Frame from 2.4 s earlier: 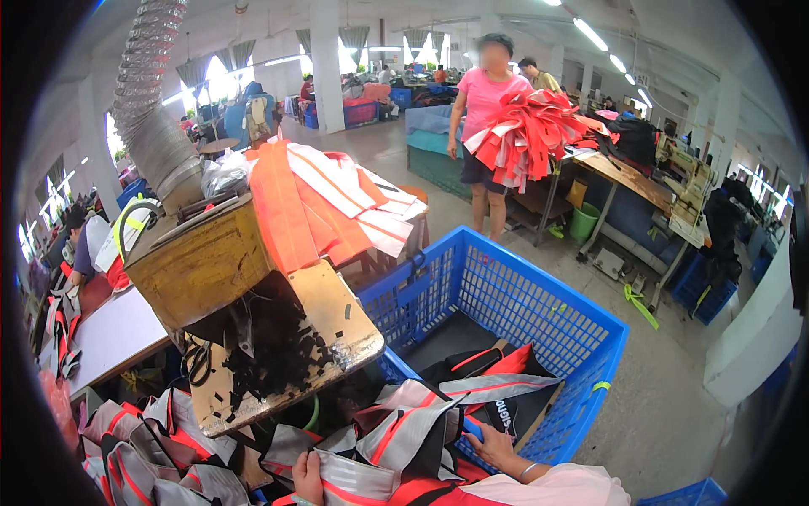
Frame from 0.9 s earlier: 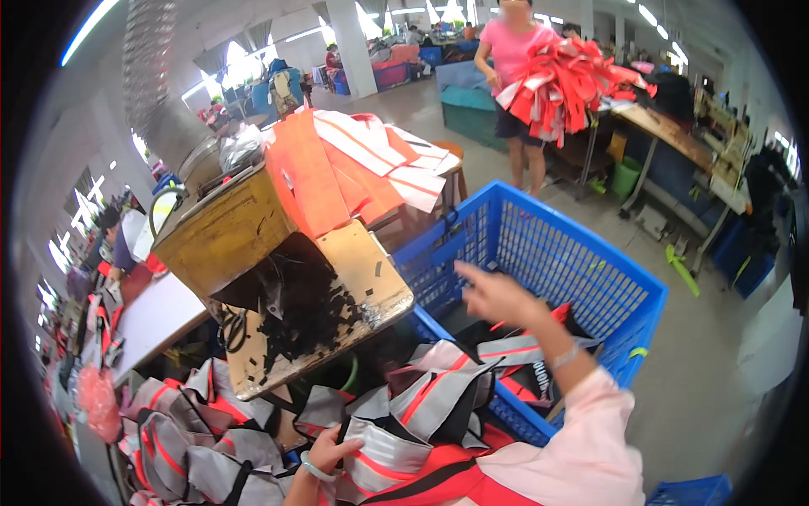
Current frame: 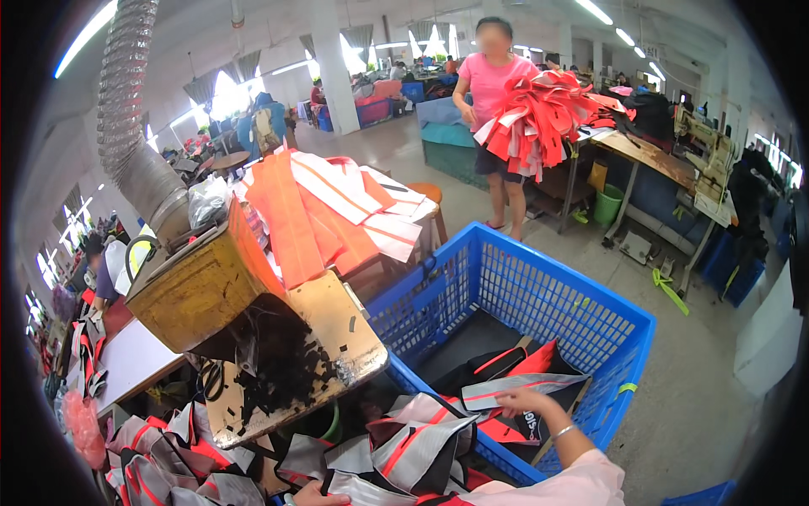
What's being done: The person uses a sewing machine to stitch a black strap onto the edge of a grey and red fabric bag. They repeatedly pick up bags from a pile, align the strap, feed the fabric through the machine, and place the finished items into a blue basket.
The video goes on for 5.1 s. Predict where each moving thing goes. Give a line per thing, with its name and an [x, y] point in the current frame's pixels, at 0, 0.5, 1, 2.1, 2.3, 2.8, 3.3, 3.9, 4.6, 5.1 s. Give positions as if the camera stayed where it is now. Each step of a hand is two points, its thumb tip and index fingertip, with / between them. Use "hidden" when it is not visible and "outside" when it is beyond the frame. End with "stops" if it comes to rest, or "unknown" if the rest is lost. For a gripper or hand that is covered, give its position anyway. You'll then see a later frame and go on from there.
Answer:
grey and red fabric bag with black logo panel: [417, 449] [417, 449] [431, 451] [426, 450] [399, 468] [397, 454] [429, 449] [424, 444] [413, 459] [422, 456]
grey and red fabric bag with black trim: [360, 491] [378, 501] outside outside outside outside hidden hidden outside outside
left hand: [350, 495]/[340, 504] [353, 502]/[360, 493] [377, 501]/[383, 488] outside outside unknown
right hand: [497, 401]/[495, 401] [506, 402]/[504, 406] outside/[362, 473] [357, 502]/[335, 477] outside/[367, 505] outside outside outside outside outside

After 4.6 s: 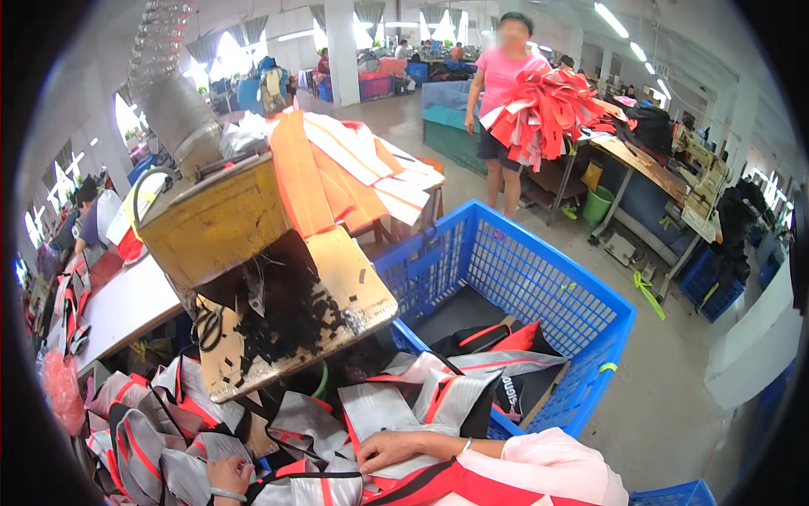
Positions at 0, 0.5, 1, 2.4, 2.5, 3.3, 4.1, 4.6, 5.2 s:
grey and red fabric bag with black logo panel: [415, 415] [425, 410] [424, 406] [413, 439] [414, 436] [411, 438] [407, 448] [397, 445] [398, 454]
grey and red fabric bag with black trim: [310, 491] [313, 481] [294, 490] [325, 485] [326, 495] [327, 484] [343, 470] [338, 463] [336, 476]
left hand: [252, 468]/[244, 465] [250, 476]/[244, 469] outside [303, 460]/[282, 428] [338, 456]/[326, 423] [334, 437]/[334, 435] [357, 440]/[358, 437] [341, 430]/[343, 428] [342, 433]/[344, 433]
right hand: [366, 472]/[368, 470] [370, 467]/[373, 464] [369, 459]/[370, 456] [365, 430]/[362, 427] [356, 436]/[352, 430] [352, 436]/[348, 426] [363, 441]/[364, 441] [346, 429]/[348, 429] [349, 435]/[348, 434]

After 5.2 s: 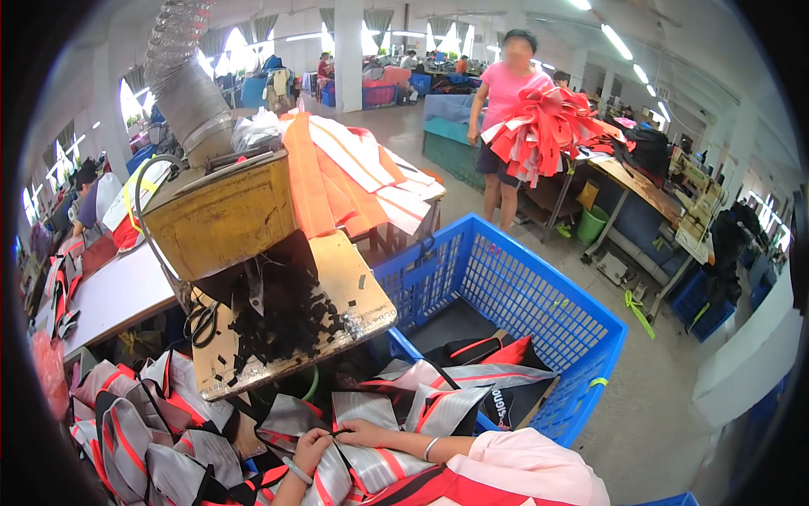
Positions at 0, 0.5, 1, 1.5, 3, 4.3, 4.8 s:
grey and red fabric bag with black logo panel: [386, 462] [385, 458] [397, 458] [455, 416] [387, 400] [484, 386] [555, 306]
grey and red fabric bag with black trim: [322, 481] [323, 475] [330, 474] [367, 476] [269, 410] [297, 469] [339, 460]
left hand: [330, 439]/[332, 438] [329, 438]/[331, 437] [337, 447]/[338, 442] [380, 395]/[382, 390] [267, 333]/[268, 330] [304, 405]/[309, 406] [338, 439]/[342, 435]
right hand: [337, 440]/[336, 440] [335, 438]/[333, 438] [356, 444]/[360, 442] [397, 391]/[390, 384] [289, 325]/[292, 324] [569, 280]/[562, 271] [657, 211]/[659, 202]

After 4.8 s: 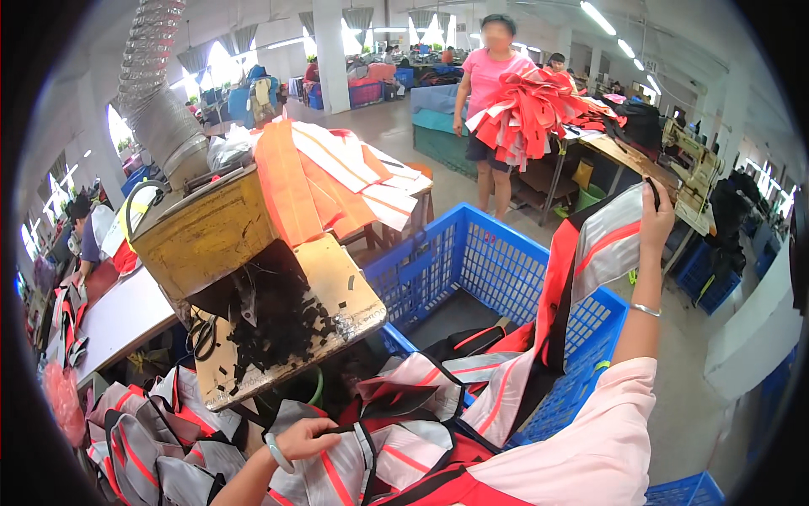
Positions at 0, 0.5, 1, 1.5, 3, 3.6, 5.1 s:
grey and red fabric bag with black logo panel: [556, 291] [604, 198] [508, 347] stops
grey and red fabric bag with black trim: [341, 462] [352, 470] [387, 452] [391, 465] [352, 413] [335, 394] [337, 387]
grey and red fabric bag with black trim: hidden hidden hidden [326, 480] [277, 420] [267, 400] [262, 392]
left hand: [339, 440]/[343, 436] [339, 458]/[332, 450] [393, 421]/[384, 410] [335, 465]/[328, 443] [270, 368]/[273, 365] [259, 342]/[262, 344] [249, 339]/[251, 339]
right hand: [649, 186]/[651, 176] [705, 130]/[707, 122] [409, 399]/[400, 364] [355, 459]/[352, 437] [297, 355]/[293, 354] [281, 335]/[278, 339] [288, 327]/[290, 331]

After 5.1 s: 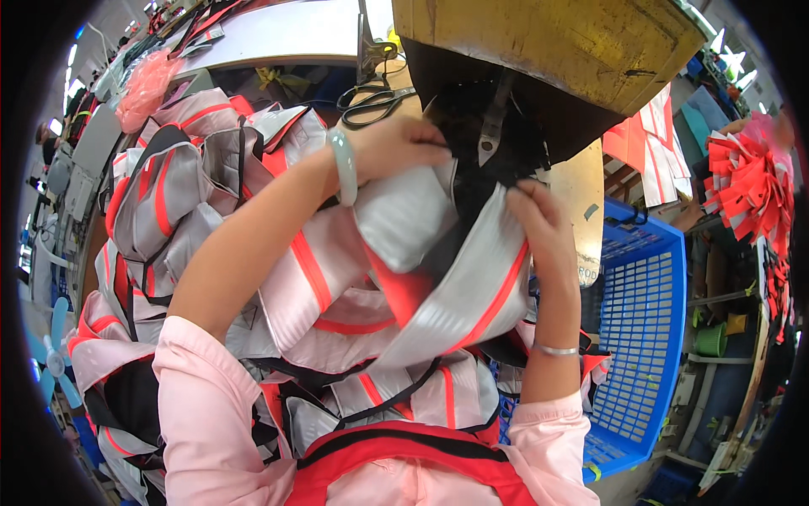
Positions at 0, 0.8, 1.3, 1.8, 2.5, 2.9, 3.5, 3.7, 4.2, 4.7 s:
grey and red fabric bag with black trim: [474, 285] [489, 320] [489, 320] [489, 320] [489, 320] [489, 320] [489, 320] [489, 320] hidden hidden
grey and red fabric bag with black trim: [398, 228] [399, 366] [401, 323] [409, 306] [412, 300] [412, 301] [413, 292] [405, 313] [455, 386] [413, 448]
left hand: [443, 159]/[441, 158] [436, 259]/[439, 236] [447, 209]/[444, 200] [456, 199]/[447, 186] [452, 187]/[438, 169] [451, 176]/[447, 169] [449, 169]/[447, 160] [442, 205]/[448, 195] [426, 343]/[419, 319] [417, 441]/[408, 434]
right hand: [511, 198]/[504, 201] [411, 319]/[403, 331] [488, 214]/[482, 202] [483, 197]/[483, 197] [481, 183]/[478, 184] [486, 174]/[481, 176] [512, 169]/[504, 167] [522, 198]/[524, 199] [500, 355]/[496, 341] [442, 420]/[432, 401]

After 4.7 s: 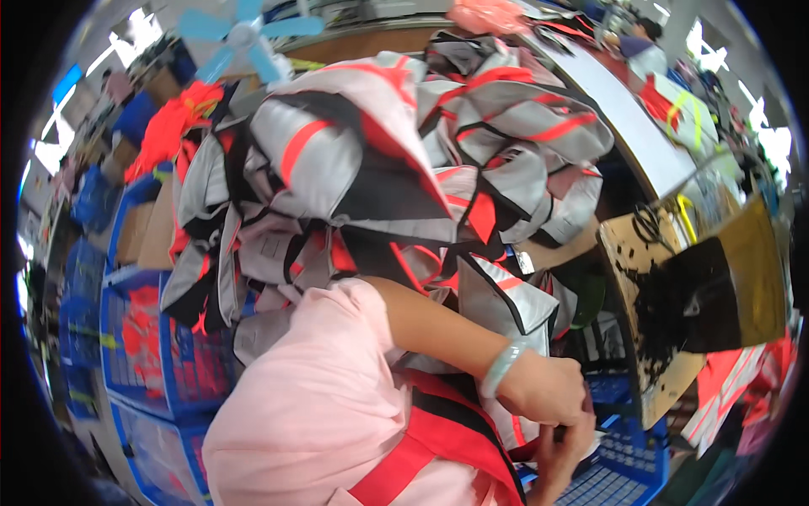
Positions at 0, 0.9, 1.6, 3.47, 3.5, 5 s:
grey and red fabric bag with black trim: [516, 424] [541, 384] [523, 399] [537, 409] [540, 407] hidden
grey and red fabric bag with black panel: [335, 158] [375, 186] [372, 152] [435, 266] [438, 268] hidden
left hand: [549, 417]/[547, 408] [275, 191]/[314, 172] [287, 127]/[285, 161] [527, 285]/[546, 268] [530, 283]/[539, 265] [626, 384]/[629, 372]
right hand: [544, 422]/[564, 403] [586, 419]/[580, 416] [561, 418]/[566, 409] [576, 429]/[577, 429] [575, 428]/[575, 428] [596, 382]/[603, 368]

